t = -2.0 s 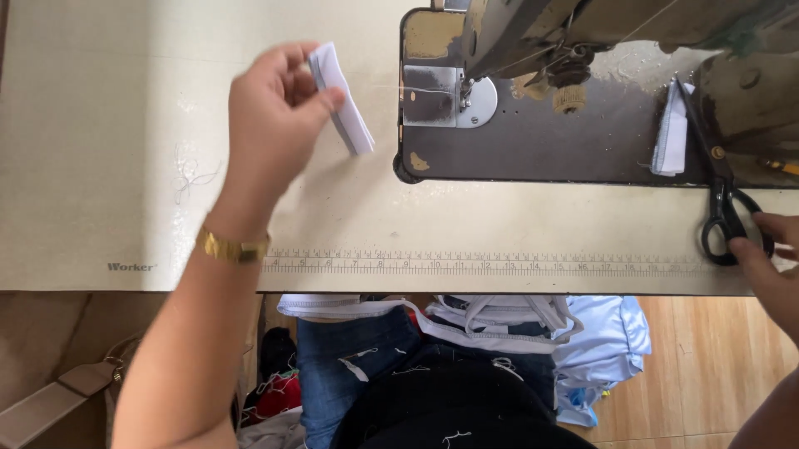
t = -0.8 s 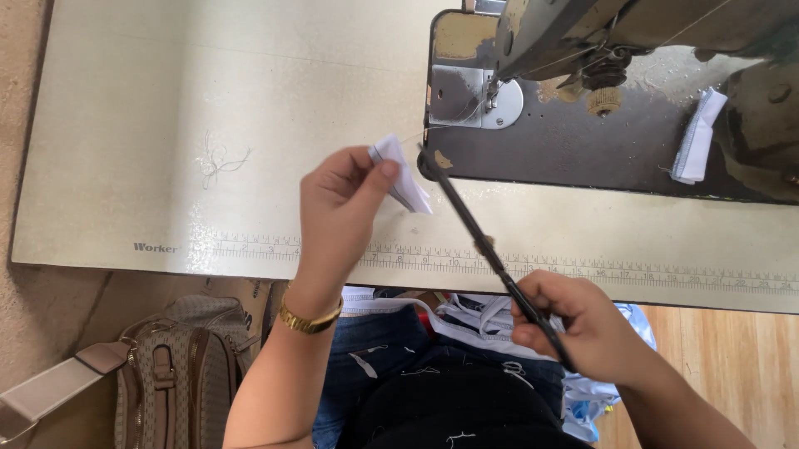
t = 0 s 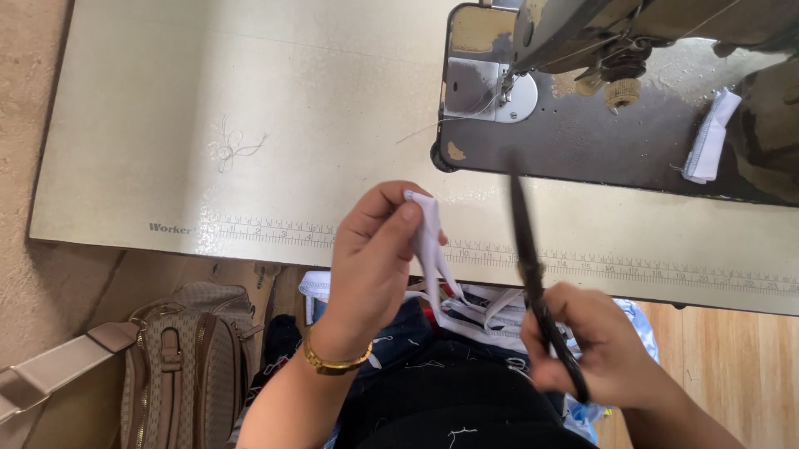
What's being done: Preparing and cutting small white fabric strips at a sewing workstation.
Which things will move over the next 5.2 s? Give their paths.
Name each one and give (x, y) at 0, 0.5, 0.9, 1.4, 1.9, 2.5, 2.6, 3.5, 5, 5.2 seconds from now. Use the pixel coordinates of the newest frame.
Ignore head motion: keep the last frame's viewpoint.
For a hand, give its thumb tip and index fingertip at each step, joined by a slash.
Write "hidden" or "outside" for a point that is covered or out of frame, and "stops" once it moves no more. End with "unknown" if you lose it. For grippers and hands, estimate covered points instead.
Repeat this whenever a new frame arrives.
black-handled tailor scissors: (534, 287) (524, 326) (529, 326) (532, 326) (618, 270) (721, 177) (721, 177) (721, 177) (698, 173) (693, 176)
white fabric strip with gray stitching: (429, 237) (429, 219) (438, 218) (454, 232) (442, 222) (490, 251) (494, 266) (457, 236) (386, 208) (389, 208)
left hand: (412, 209)/(421, 201) (421, 193)/(432, 198) (432, 200)/(441, 201) (456, 224)/(442, 235) (431, 208)/(445, 207) (487, 232)/(494, 192) (497, 243)/(506, 203) (421, 263)/(424, 264) (402, 233)/(398, 225) (398, 233)/(364, 213)
right hand: (534, 379)/(539, 343) (608, 406)/(550, 385) (615, 399)/(553, 383) (615, 397)/(560, 383) (605, 323)/(621, 304) (584, 236)/(586, 203) (543, 244)/(537, 215) (483, 212)/(471, 203) (672, 140)/(711, 128) (689, 135)/(710, 134)

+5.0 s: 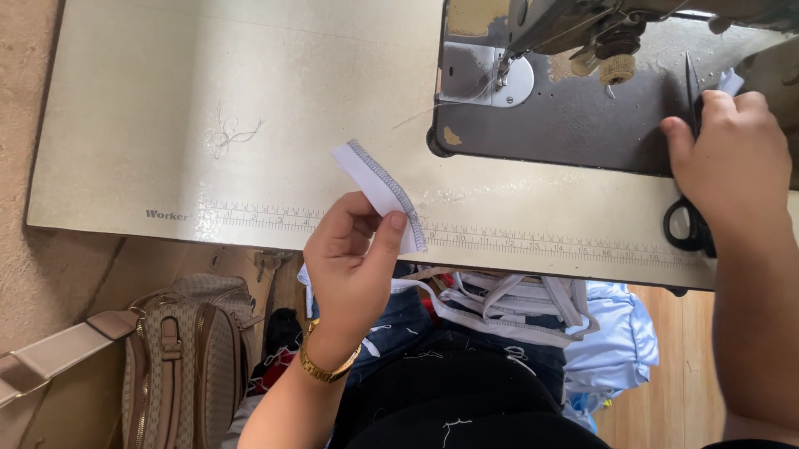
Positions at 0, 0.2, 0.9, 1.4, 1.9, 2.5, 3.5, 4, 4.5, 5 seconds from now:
black-handled tailor scissors: (694, 156) (689, 159) (506, 307) (492, 290) (563, 258) (627, 181) (580, 242) (476, 261) (465, 252) (467, 251)
white fabric strip with gray stitching: (381, 190) (384, 190) (426, 200) (436, 213) (422, 210) (403, 185) stops
left hand: (397, 215)/(393, 207) (393, 215)/(358, 195) (445, 262)/(438, 205) (453, 272)/(447, 217) (442, 256)/(432, 201) (390, 193)/(388, 168) (414, 199)/(389, 130) (417, 200)/(372, 120) stops
right hand: (669, 124)/(708, 112) (686, 119)/(707, 118) (520, 329)/(509, 335) (501, 302)/(487, 314) (547, 277)/(530, 257) (550, 145)/(558, 148) (610, 317)/(593, 299) (515, 315)/(506, 321) (497, 305)/(494, 312) (495, 309)/(495, 311)

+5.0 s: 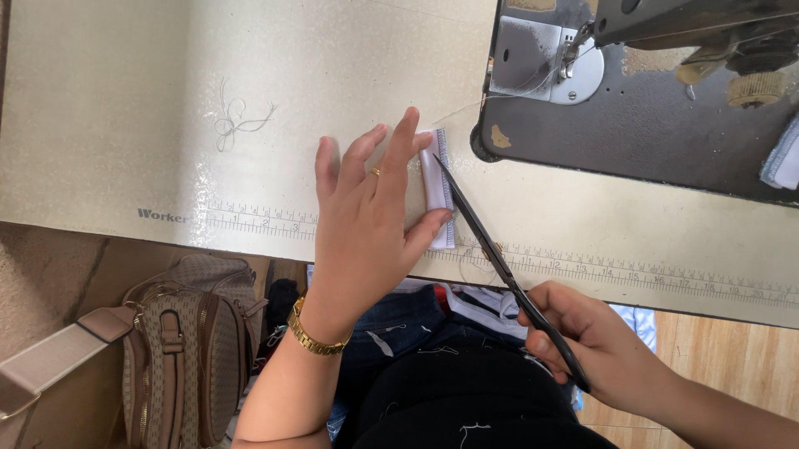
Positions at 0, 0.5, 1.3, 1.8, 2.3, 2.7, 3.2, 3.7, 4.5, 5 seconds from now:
black-handled tailor scissors: (507, 276) (510, 274) (519, 251) (527, 240) (534, 224) (539, 214) (638, 261) outside (543, 210) (554, 167)
white fabric strip with gray stitching: (437, 188) (438, 189) (437, 190) (437, 191) (436, 189) (436, 190) (414, 180) (414, 180) (414, 180) (463, 143)
white fabric strip with gray stitching: (784, 157) (784, 157) (784, 157) (784, 157) (784, 157) (784, 157) (784, 157) (784, 157) (484, 320) (385, 189)
left hand: (449, 209)/(410, 119) (450, 207)/(410, 118) (448, 211)/(402, 110) (450, 210)/(401, 110) (449, 213)/(398, 109) (450, 212)/(398, 107) (418, 182)/(387, 95) (708, 220)/(727, 234) (414, 336)/(447, 306) (373, 151)/(395, 176)
right hand: (527, 333)/(525, 332) (532, 330)/(532, 332) (549, 302)/(543, 307) (558, 296)/(561, 297) (571, 275)/(584, 282) (573, 271)/(598, 262) (691, 332)/(672, 316) outside (572, 276)/(590, 240) (573, 230)/(609, 220)

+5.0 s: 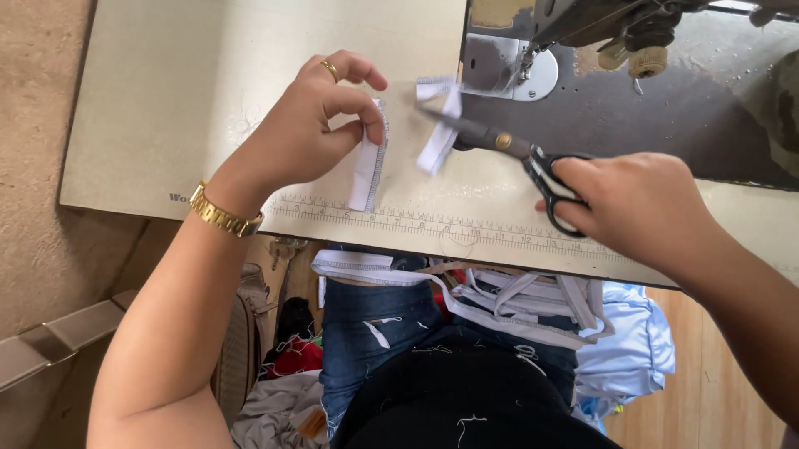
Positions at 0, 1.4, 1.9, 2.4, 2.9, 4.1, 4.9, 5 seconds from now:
black-handled tailor scissors: (522, 150) (517, 234) (509, 254) (492, 263) (478, 255) (477, 260) (484, 238) (485, 234)
white fabric strip with gray stitching: (441, 131) (457, 107) stops
white fabric strip with gray stitching: (370, 160) (369, 149) (380, 172) (396, 185) stops
left hand: (360, 129)/(377, 147) (367, 169)/(367, 130) (381, 184)/(376, 135) (407, 199)/(384, 144) (407, 199)/(380, 143) stops
right hand: (542, 203)/(575, 195) (547, 295)/(538, 281) (546, 307)/(535, 302) (526, 307)/(518, 311) (499, 304)/(509, 306) (498, 309)/(508, 311) (513, 277)/(518, 285) (512, 275)/(519, 283)

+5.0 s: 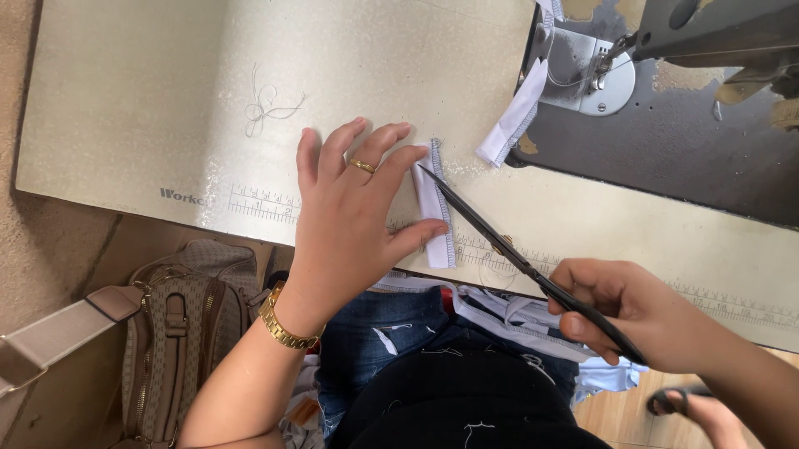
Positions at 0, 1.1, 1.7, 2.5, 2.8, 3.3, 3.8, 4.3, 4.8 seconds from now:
black-handled tailor scissors: (526, 266) (528, 235) (648, 298) (768, 317) (755, 310) (777, 287) outside outside outside
white fabric strip with gray stitching: (434, 205) (433, 205) (405, 195) (405, 195) (405, 195) (405, 195) (408, 194) (504, 254) (544, 259)
left hand: (451, 224)/(421, 153) (449, 223)/(416, 150) (418, 192)/(404, 89) outside outside (517, 345)/(529, 343) (413, 214)/(393, 207) (514, 253)/(490, 262) (575, 300)/(554, 260)
right hand: (558, 321)/(558, 323) (558, 294)/(578, 294) (684, 370)/(667, 352) (760, 363)/(724, 349) (756, 359)/(716, 344) (748, 325)/(723, 316) (753, 214)/(777, 207) (537, 357)/(563, 242) (557, 285)/(563, 268)

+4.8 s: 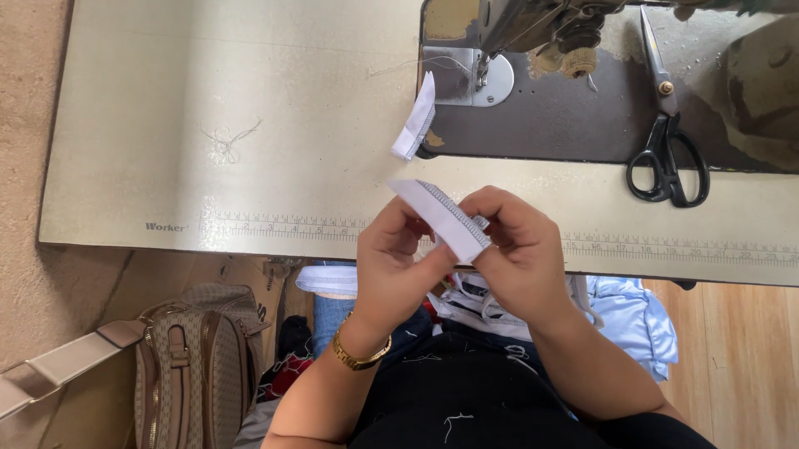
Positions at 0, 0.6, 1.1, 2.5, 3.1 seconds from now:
white fabric strip with gray stitching: (442, 218) (448, 225) (452, 228) (465, 184) (466, 208)
left hand: (466, 243)/(446, 216) (468, 244)/(452, 239) (464, 243)/(454, 247) (469, 183)/(450, 186) (487, 236)/(474, 220)
right hand: (455, 237)/(454, 221) (476, 237)/(482, 241) (475, 244)/(474, 239) (473, 240)/(483, 172) (481, 226)/(484, 238)

